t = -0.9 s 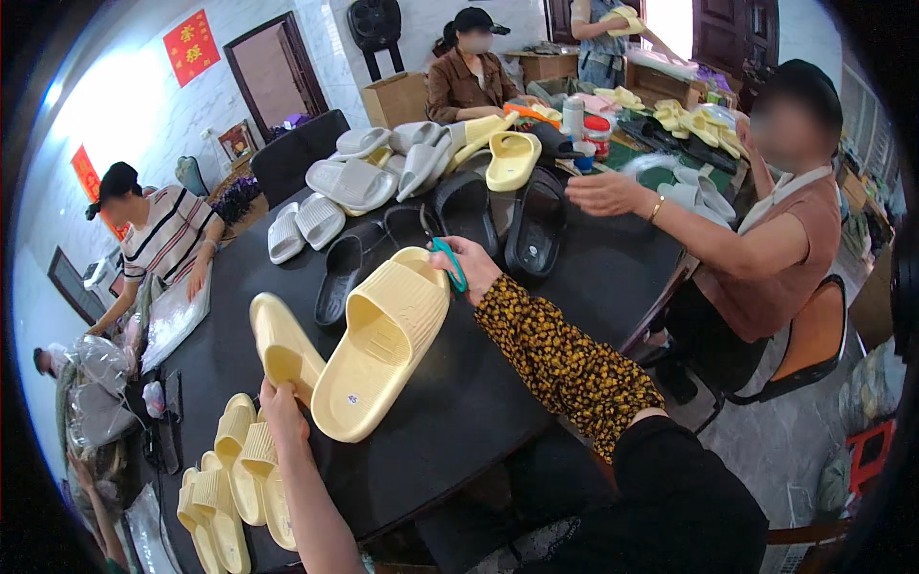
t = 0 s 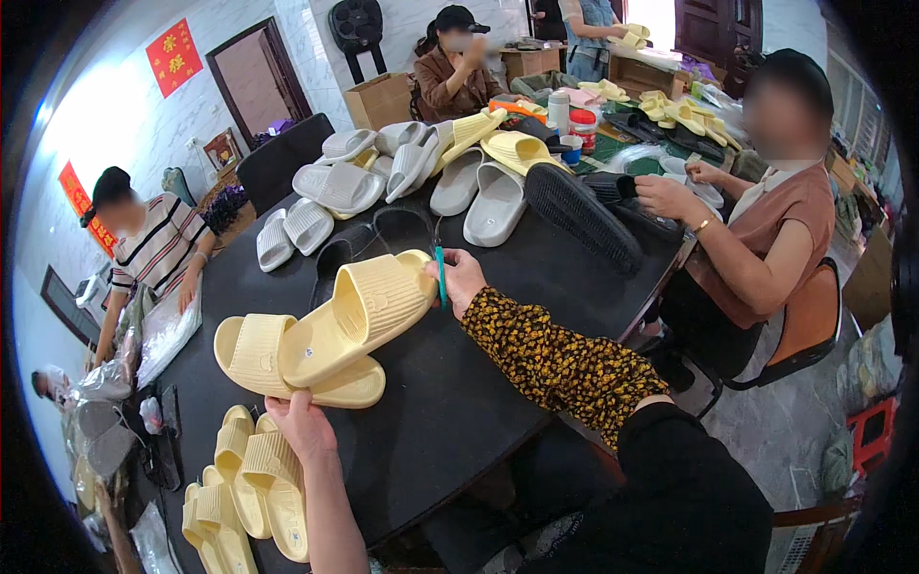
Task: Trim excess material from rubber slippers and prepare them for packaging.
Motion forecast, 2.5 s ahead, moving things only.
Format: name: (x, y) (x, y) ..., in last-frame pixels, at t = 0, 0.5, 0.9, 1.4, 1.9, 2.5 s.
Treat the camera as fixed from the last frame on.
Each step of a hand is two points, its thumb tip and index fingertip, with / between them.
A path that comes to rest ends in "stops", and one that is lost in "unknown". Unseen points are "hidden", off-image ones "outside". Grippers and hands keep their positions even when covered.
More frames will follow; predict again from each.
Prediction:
teal-handled scissors: (439, 265) (434, 281) (426, 292) (418, 295) (421, 290) (425, 279)
left hand: (304, 387)/(278, 374) (310, 378)/(281, 369) (316, 380)/(287, 369) (314, 372)/(292, 365) (262, 373)/(293, 359) (249, 390)/(260, 376)
right hand: (425, 264)/(435, 255) (417, 275)/(421, 271) (409, 288)/(408, 286) (398, 293)/(403, 288) (402, 287)/(409, 279) (407, 277)/(410, 265)

